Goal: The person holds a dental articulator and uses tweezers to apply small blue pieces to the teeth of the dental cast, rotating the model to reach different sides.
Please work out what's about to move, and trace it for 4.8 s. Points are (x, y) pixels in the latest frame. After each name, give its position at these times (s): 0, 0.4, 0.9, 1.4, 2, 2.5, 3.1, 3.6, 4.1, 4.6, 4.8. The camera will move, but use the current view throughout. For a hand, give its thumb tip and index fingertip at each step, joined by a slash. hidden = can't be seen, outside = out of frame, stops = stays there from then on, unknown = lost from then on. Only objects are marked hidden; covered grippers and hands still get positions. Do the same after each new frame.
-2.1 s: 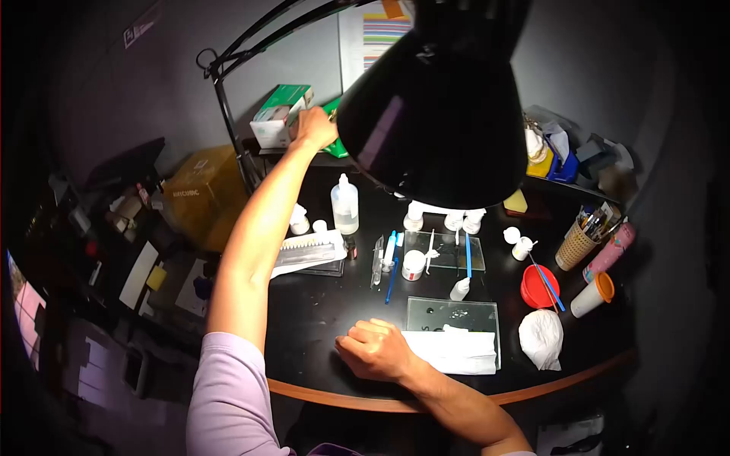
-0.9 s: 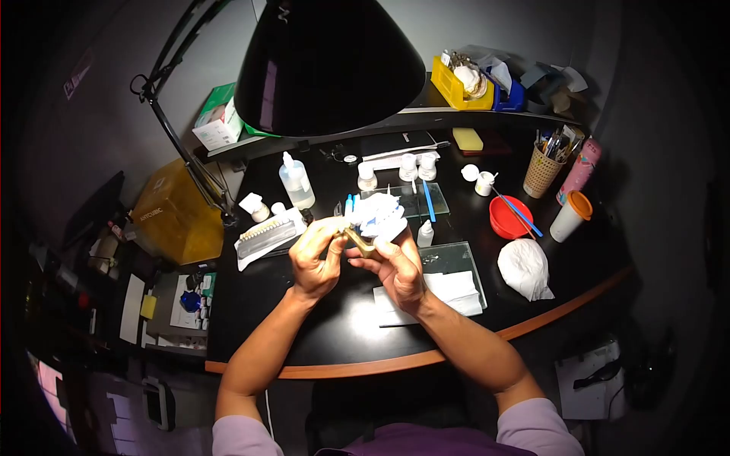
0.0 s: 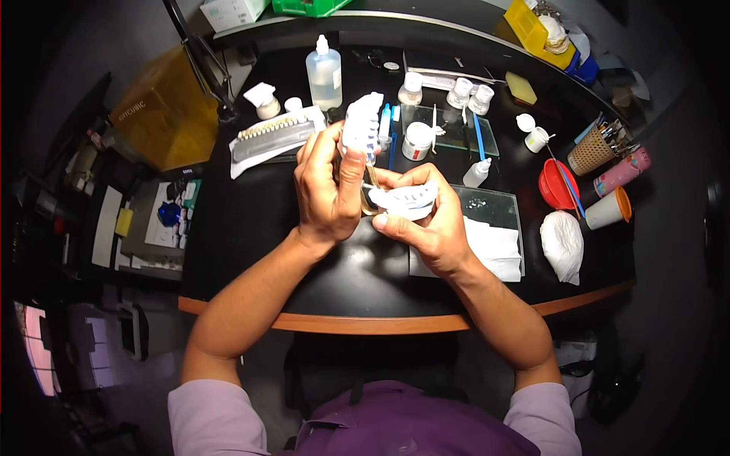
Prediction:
brass dental articulator with blue casts: (376, 173) (368, 170) (362, 180) (365, 177) (357, 167) (359, 172) (361, 171) (368, 189) (327, 159) (309, 148) (310, 150)
left hand: (355, 152)/(354, 139) (327, 161)/(338, 115) (312, 193)/(336, 120) (307, 191)/(339, 134) (291, 159)/(334, 119) (291, 149)/(341, 119) (298, 145)/(349, 123) (313, 147)/(362, 140) (277, 116)/(330, 115) (259, 103)/(311, 104) (261, 103)/(313, 107)
right hand: (379, 223)/(398, 187) (369, 229)/(388, 186) (370, 225)/(392, 196) (375, 215)/(409, 179) (374, 221)/(402, 180) (371, 227)/(401, 200) (371, 226)/(402, 195) (359, 269)/(392, 219) (521, 115)/(519, 116) (378, 139)/(378, 133) (361, 138)/(367, 131)

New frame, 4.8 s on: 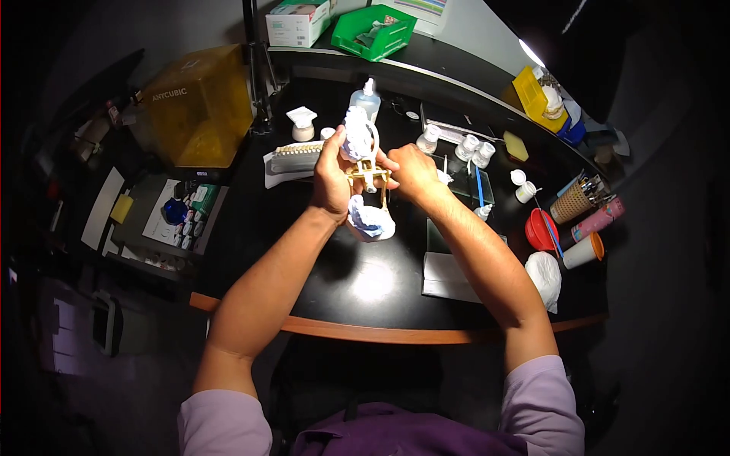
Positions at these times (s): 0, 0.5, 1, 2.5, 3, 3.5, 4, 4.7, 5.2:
brass dental articulator with blue casts: (367, 176) (376, 188) (377, 189) (419, 245) (418, 247) stops
flat metal tweezers-like tool: hidden hidden hidden (482, 238) (472, 252) (468, 257) stops
left hand: (335, 126)/(375, 141) (351, 132)/(394, 153) (352, 133)/(396, 151) (414, 187)/(443, 215) (413, 193)/(438, 217) (420, 197)/(438, 215) (420, 200)/(435, 215) (413, 194)/(441, 210) (416, 197)/(443, 205)
right hand: (389, 174)/(395, 169) (394, 187)/(393, 187) (396, 192)/(394, 184) (456, 225)/(459, 216) (448, 240)/(453, 229) (449, 239)/(454, 230) (445, 242)/(450, 234) (443, 244)/(449, 235) (446, 246)/(455, 236)

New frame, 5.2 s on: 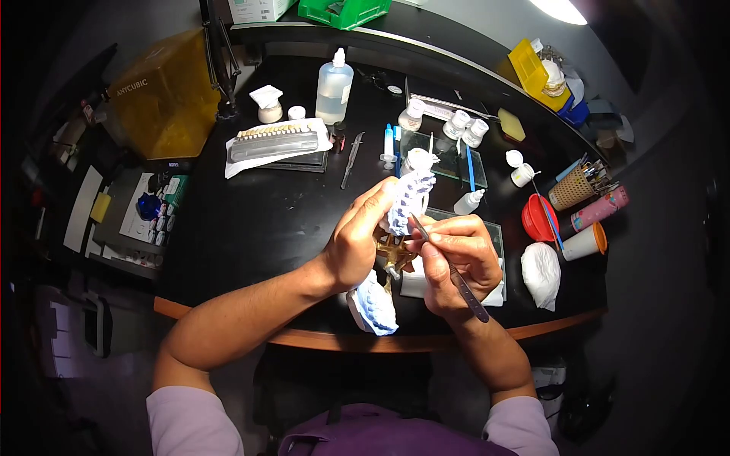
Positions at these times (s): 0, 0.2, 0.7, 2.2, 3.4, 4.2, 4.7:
flat metal tweezers-like tool: (448, 266) (448, 266) (449, 266) (457, 265) (471, 255) (457, 277) (457, 277)
left hand: (384, 185)/(421, 193) (385, 191)/(414, 192) (388, 193)/(416, 197) (391, 194)/(422, 189) (393, 184)/(431, 223) (392, 183)/(430, 219) (390, 185)/(426, 206)
right hand: (423, 246)/(434, 236) (423, 246)/(434, 235) (425, 246)/(432, 236) (434, 245)/(444, 234) (443, 237)/(455, 225) (427, 248)/(440, 249) (426, 247)/(440, 246)

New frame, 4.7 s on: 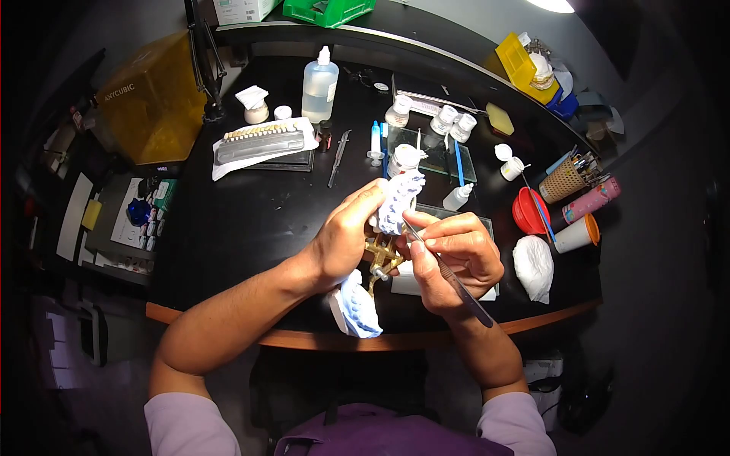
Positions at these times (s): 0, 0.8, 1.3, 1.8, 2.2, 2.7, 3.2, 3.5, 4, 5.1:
brass dental articulator with blue casts: (379, 253) (364, 255) (361, 255) (363, 255) (364, 255) (362, 255) (368, 261) (365, 258) (365, 256) (369, 223)
flat metal tweezers-like tool: (447, 272) (442, 263) (443, 259) (444, 258) (442, 259) (446, 257) stops
left hand: (376, 182)/(414, 202) (386, 211)/(395, 200) (380, 209)/(387, 194) (379, 204)/(396, 194) (381, 217)/(393, 193) (379, 206)/(386, 196) (384, 193)/(408, 212) (383, 208)/(390, 200) (381, 209)/(392, 194) (383, 197)/(378, 182)

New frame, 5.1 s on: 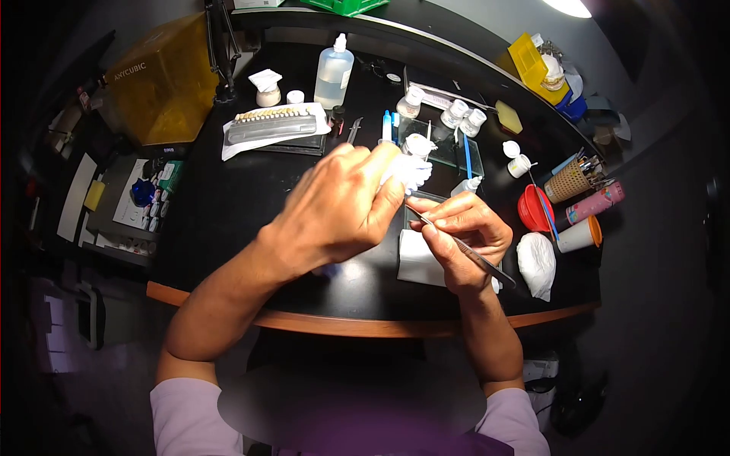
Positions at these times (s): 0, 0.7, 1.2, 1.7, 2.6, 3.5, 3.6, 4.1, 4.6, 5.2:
brass dental articulator with blue casts: (382, 205) (351, 222) (349, 234) (354, 238) (356, 241) (365, 248) (364, 248) (347, 260) (337, 272) (333, 273)
flat metal tweezers-like tool: (461, 244) (430, 258) (420, 257) (431, 253) (441, 255) (456, 261) (457, 262) (477, 247) (472, 251) (463, 251)
left hand: (397, 181)/(392, 166) (382, 168)/(387, 173) (379, 173)/(375, 184) (385, 181)/(380, 187) (382, 198)/(387, 184) (391, 178)/(409, 229) (390, 179)/(409, 229) (396, 207)/(394, 248) (391, 235)/(389, 263) (389, 234)/(379, 261)
right hand: (427, 226)/(438, 226) (404, 229)/(413, 230) (397, 227)/(402, 225) (402, 224)/(410, 225) (407, 229)/(416, 230) (423, 227)/(440, 228) (423, 228)/(440, 229) (439, 235)/(450, 235) (432, 251)/(443, 252) (424, 251)/(435, 250)

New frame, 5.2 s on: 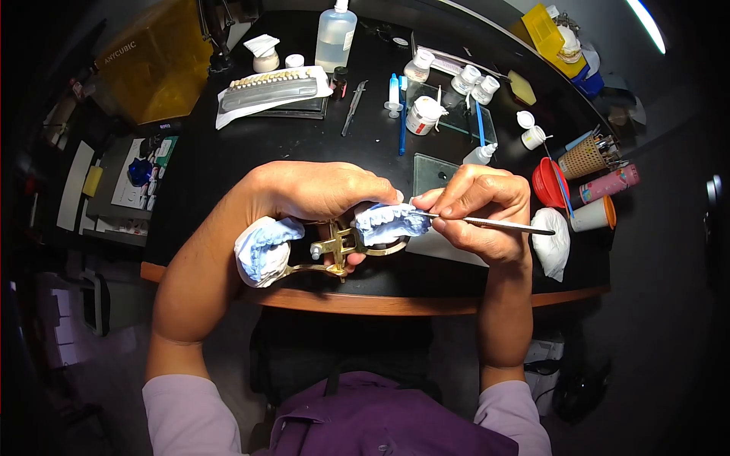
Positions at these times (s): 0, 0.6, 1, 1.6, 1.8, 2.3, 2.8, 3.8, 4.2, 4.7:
left hand: (397, 201)/(386, 231) (395, 201)/(383, 228) (395, 188)/(387, 227) (396, 201)/(385, 235) (393, 210)/(386, 236) (386, 215)/(381, 239) (394, 210)/(383, 241) (394, 211)/(379, 247) (396, 210)/(387, 238) (398, 209)/(386, 241)
right hand: (437, 221)/(450, 220) (433, 221)/(443, 221) (440, 219)/(454, 221) (441, 227)/(452, 223) (440, 229)/(449, 225) (435, 233)/(447, 233) (441, 236)/(454, 235) (439, 233)/(449, 232) (442, 234)/(456, 231) (444, 234)/(458, 233)

